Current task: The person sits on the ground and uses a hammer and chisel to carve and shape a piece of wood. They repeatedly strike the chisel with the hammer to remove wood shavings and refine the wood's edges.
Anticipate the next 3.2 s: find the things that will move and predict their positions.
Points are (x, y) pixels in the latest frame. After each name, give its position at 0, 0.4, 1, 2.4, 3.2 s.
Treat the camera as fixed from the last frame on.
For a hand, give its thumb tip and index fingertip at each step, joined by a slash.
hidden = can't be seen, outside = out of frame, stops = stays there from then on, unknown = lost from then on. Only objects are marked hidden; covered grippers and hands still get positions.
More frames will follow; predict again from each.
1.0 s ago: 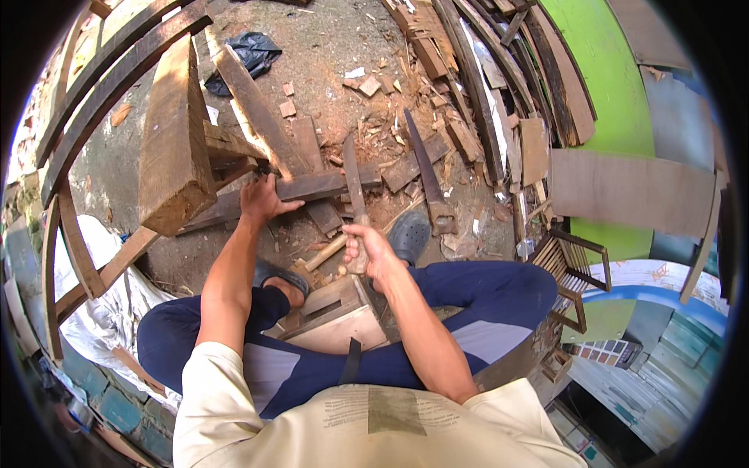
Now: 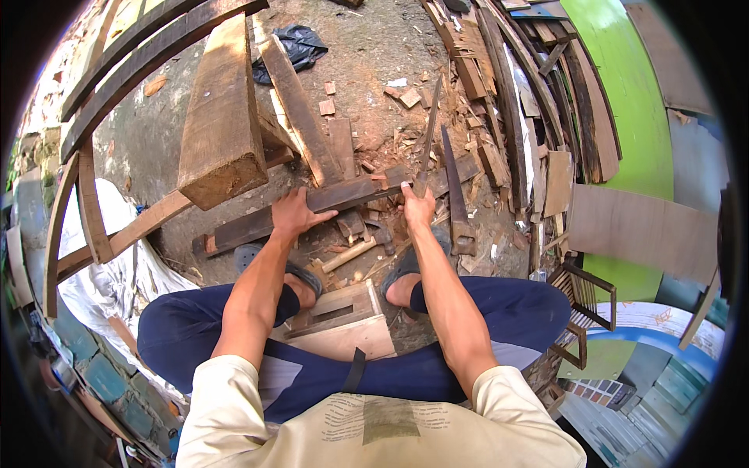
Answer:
long blade with wooden handle: (427, 146) (429, 141) (421, 161) (420, 185) (459, 208)
left hand: (334, 215)/(302, 195) (338, 217)/(303, 197) (336, 213)/(303, 193) (334, 214)/(303, 193) (314, 177)/(295, 172)
right hand: (403, 182)/(410, 181) (407, 171)/(411, 176) (400, 199)/(404, 204) (403, 240)/(409, 250) (445, 241)/(442, 256)

